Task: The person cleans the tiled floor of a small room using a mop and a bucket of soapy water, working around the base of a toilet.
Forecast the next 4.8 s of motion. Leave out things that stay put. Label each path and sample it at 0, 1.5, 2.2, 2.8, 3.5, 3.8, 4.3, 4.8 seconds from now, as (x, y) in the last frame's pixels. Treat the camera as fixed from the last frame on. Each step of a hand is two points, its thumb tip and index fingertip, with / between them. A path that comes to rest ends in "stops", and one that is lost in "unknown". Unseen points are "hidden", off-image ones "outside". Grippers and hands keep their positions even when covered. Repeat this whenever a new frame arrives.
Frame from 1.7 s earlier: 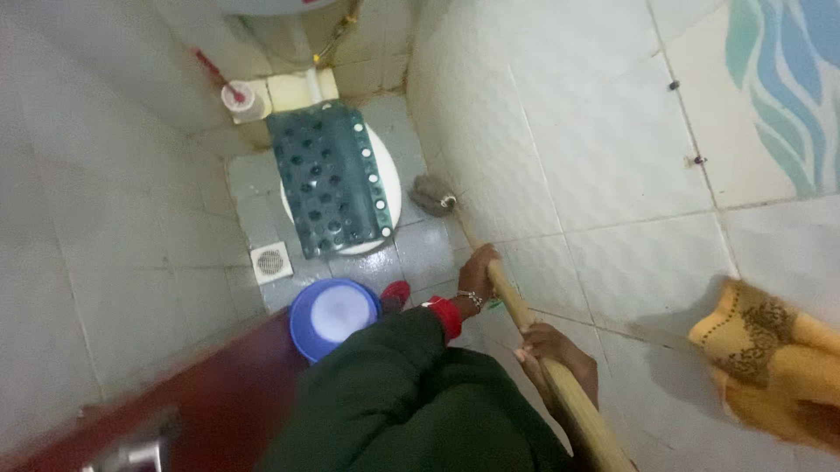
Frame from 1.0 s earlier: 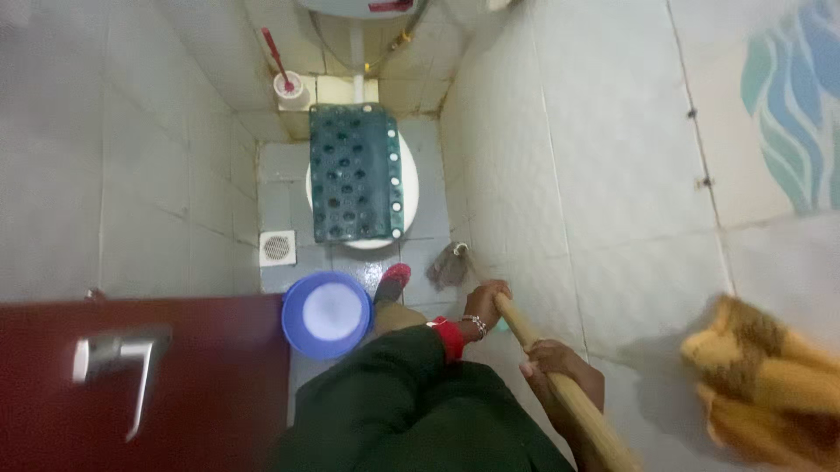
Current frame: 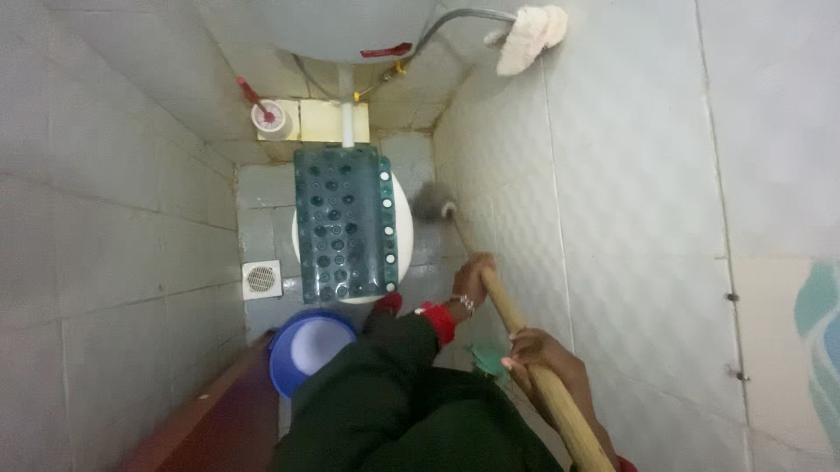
wooden-handled string mop: (490, 278) (474, 245) (480, 258) (459, 250) (505, 239) (476, 238) (495, 243) (456, 243)
left hand: (490, 270)/(494, 264) (473, 226)/(479, 216) (475, 238)/(476, 240) (458, 229)/(452, 226) (519, 258)/(501, 235) (480, 231)/(474, 228) (505, 258)/(491, 240) (454, 226)/(450, 225)
right hand: (506, 365)/(510, 357) (542, 297)/(530, 282) (502, 339)/(499, 312) (480, 313)/(478, 297) (552, 368)/(539, 332) (502, 308)/(494, 294) (543, 375)/(529, 341) (480, 303)/(471, 286)

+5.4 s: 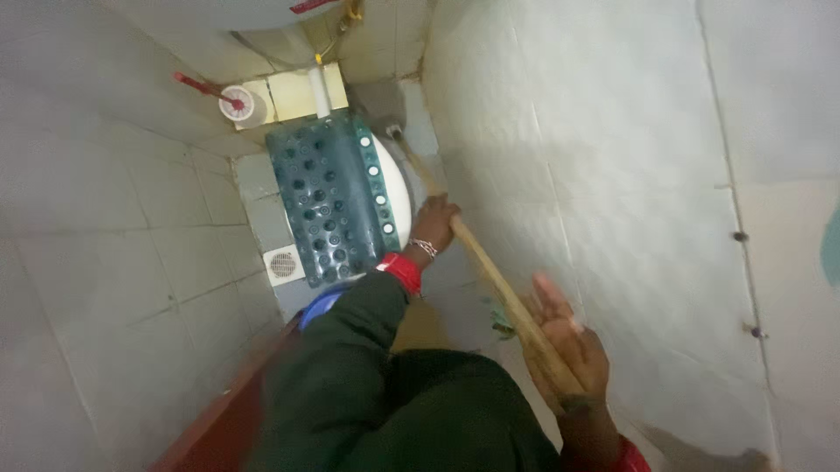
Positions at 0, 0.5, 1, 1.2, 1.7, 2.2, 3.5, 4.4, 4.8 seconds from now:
wooden-handled string mop: (454, 223) (515, 310) (463, 216) (439, 185) (492, 263) (504, 279) (490, 273) (480, 287) (528, 447)
left hand: (451, 223)/(457, 207) (508, 304)/(513, 292) (462, 213)/(465, 208) (433, 186)/(441, 179) (492, 263)/(490, 256) (503, 283)/(509, 267) (491, 270)/(496, 249) (478, 269)/(479, 259) (519, 403)/(519, 390)
right hand: (572, 337)/(551, 305) outside/(690, 435) (528, 340)/(530, 337) (478, 306)/(491, 304) (576, 383)/(579, 389) (606, 417)/(622, 422) (586, 413)/(602, 420) (533, 452)/(540, 466) outside

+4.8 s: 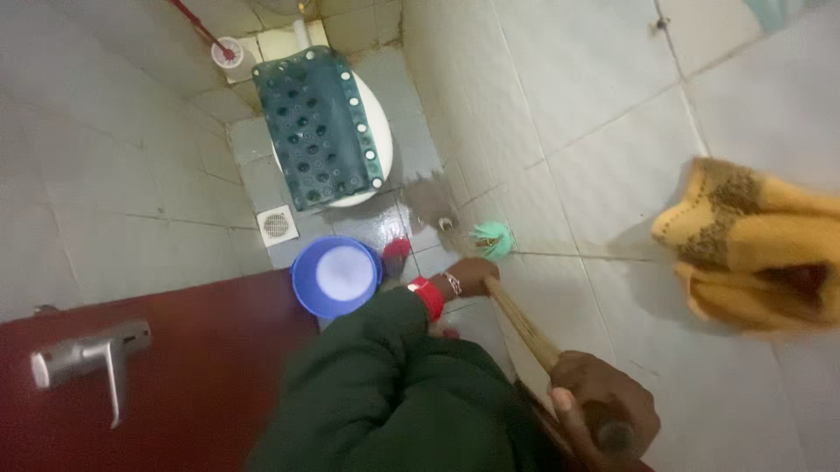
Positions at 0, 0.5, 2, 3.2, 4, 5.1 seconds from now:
wooden-handled string mop: (492, 283) (455, 264) (448, 370) (460, 303) (338, 343) (332, 347)
left hand: (496, 291)/(496, 280) (464, 263)/(464, 258) (460, 357)/(457, 353) (473, 275)/(467, 268) (368, 293)/(368, 295) (372, 312)/(363, 313)
right hand: (556, 381)/(566, 399) (513, 357)/(531, 364) (450, 443)/(457, 430) (569, 368)/(573, 376) (434, 376)/(440, 371) (347, 371)/(358, 367)

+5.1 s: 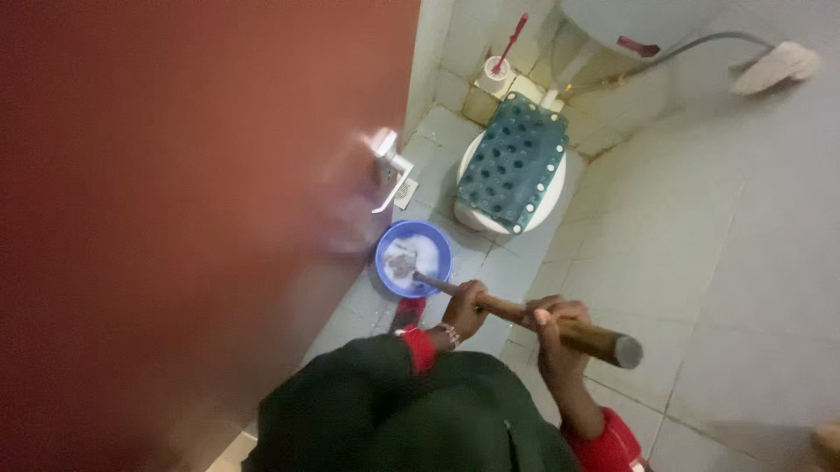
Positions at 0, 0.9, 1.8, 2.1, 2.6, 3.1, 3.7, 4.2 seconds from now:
wooden-handled string mop: (475, 299) (478, 294) (481, 297) (478, 303) (473, 293) (490, 298) (488, 300) (504, 296)
left hand: (488, 305)/(482, 299) (487, 299)/(480, 294) (496, 308)/(487, 301) (493, 307)/(481, 307) (471, 293)/(471, 293) (489, 299)/(487, 302) (488, 298)/(488, 301) (505, 297)/(505, 299)
right hand: (538, 320)/(547, 325) (526, 324)/(534, 322) (509, 316)/(520, 312) (491, 317)/(499, 325) (560, 357)/(561, 375) (648, 393)/(638, 417) (638, 383)/(629, 404) (727, 434)/(702, 455)

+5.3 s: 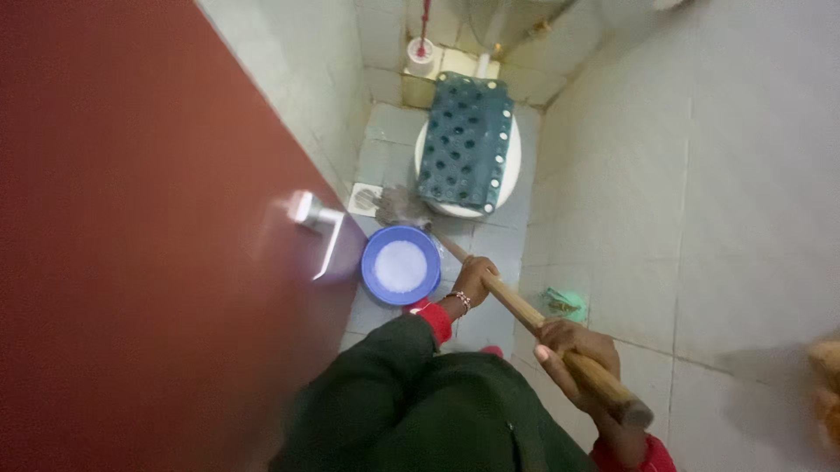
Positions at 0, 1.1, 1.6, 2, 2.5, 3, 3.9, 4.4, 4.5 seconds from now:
wooden-handled string mop: (487, 278) (550, 318) (552, 351) outside outside (567, 343) (545, 424) outside outside
left hand: (493, 275)/(495, 271) (541, 321)/(545, 318) (529, 372)/(550, 357) (552, 465)/(564, 459) outside (537, 335)/(547, 336) (518, 402)/(544, 393) outside outside
right hand: (537, 349)/(552, 363) (591, 443)/(597, 454) (550, 470)/outside outside outside (582, 468)/(584, 471) outside outside outside

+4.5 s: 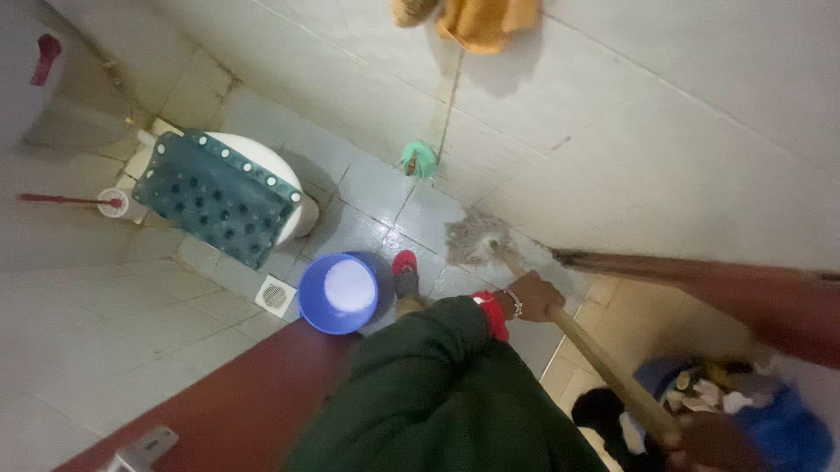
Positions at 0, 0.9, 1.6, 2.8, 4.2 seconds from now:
wooden-handled string mop: (550, 309) (359, 204) (473, 274) (441, 247) (567, 338)
left hand: (553, 320)/(552, 310) (375, 218)/(375, 198) (479, 274)/(485, 268) (445, 258)/(446, 251) (552, 347)/(553, 342)
right hand: (655, 425)/(655, 418) (424, 276)/(426, 274) (568, 397)/(569, 393) (539, 360)/(538, 349) outside

